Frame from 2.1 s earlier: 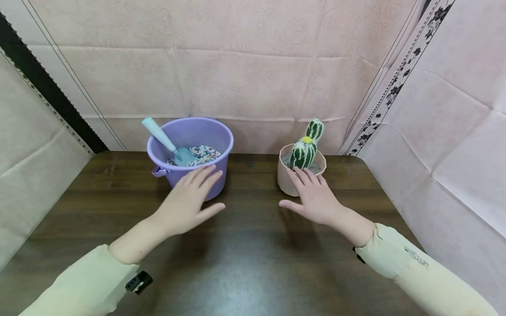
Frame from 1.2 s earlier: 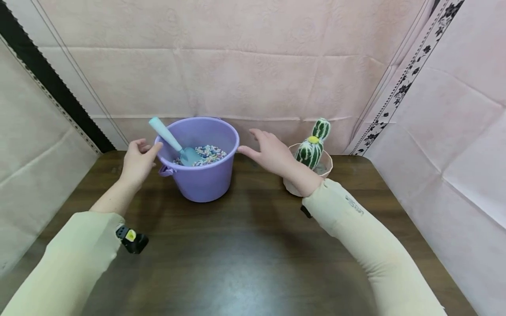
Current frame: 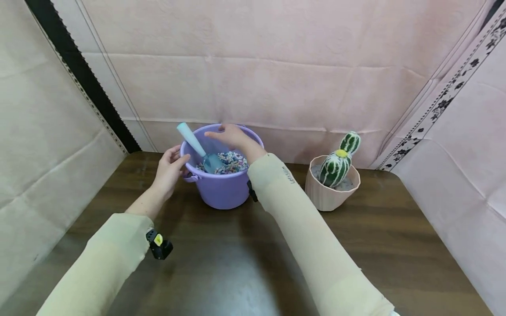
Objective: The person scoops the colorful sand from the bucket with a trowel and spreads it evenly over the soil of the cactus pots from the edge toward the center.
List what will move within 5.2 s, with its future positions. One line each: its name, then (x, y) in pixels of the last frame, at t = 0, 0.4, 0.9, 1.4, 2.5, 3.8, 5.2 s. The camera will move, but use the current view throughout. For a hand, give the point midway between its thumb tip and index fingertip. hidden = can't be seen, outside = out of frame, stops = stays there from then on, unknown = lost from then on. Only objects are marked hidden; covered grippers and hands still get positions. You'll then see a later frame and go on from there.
light blue trowel: (201, 151) (201, 151) (201, 150) (225, 146) (235, 155) (235, 163) (239, 148)
right hand: (211, 129) (191, 127) (184, 131) (222, 126) (238, 147) (238, 158) (252, 149)

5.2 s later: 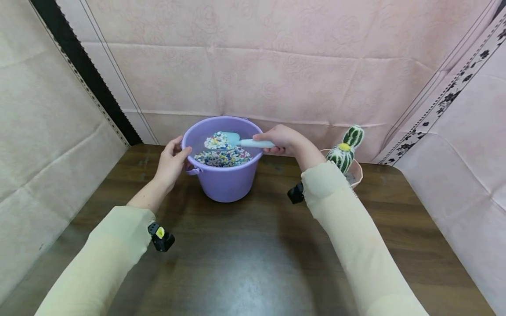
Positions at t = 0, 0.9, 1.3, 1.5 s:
light blue trowel: (240, 142) (272, 136) (300, 131) (312, 131)
left hand: (184, 141) (182, 135) (204, 131) (223, 132)
right hand: (254, 143) (288, 135) (316, 132) (329, 131)

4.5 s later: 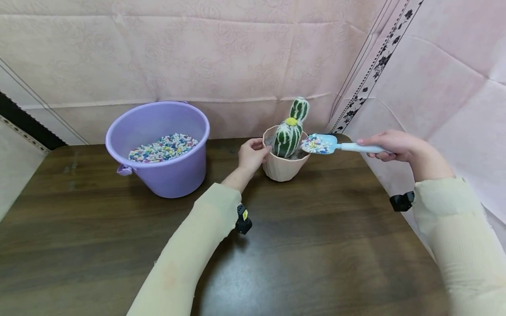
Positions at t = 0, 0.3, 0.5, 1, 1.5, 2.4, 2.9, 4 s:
light blue trowel: (341, 147) (338, 145) (338, 144) (338, 143) (336, 141) (335, 132) stops
right hand: (358, 147) (356, 146) (356, 145) (357, 144) (354, 141) (348, 131) stops

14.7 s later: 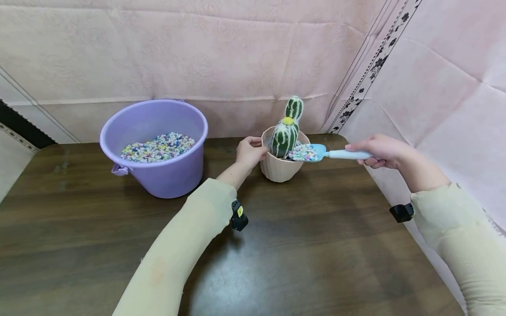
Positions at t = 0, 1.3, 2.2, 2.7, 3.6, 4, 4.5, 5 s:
light blue trowel: (329, 154) (326, 152) (331, 150) (334, 150) (334, 151) (332, 147) (337, 139) (333, 136)
right hand: (347, 154) (343, 151) (348, 146) (352, 145) (352, 147) (348, 142) (352, 137) (345, 132)

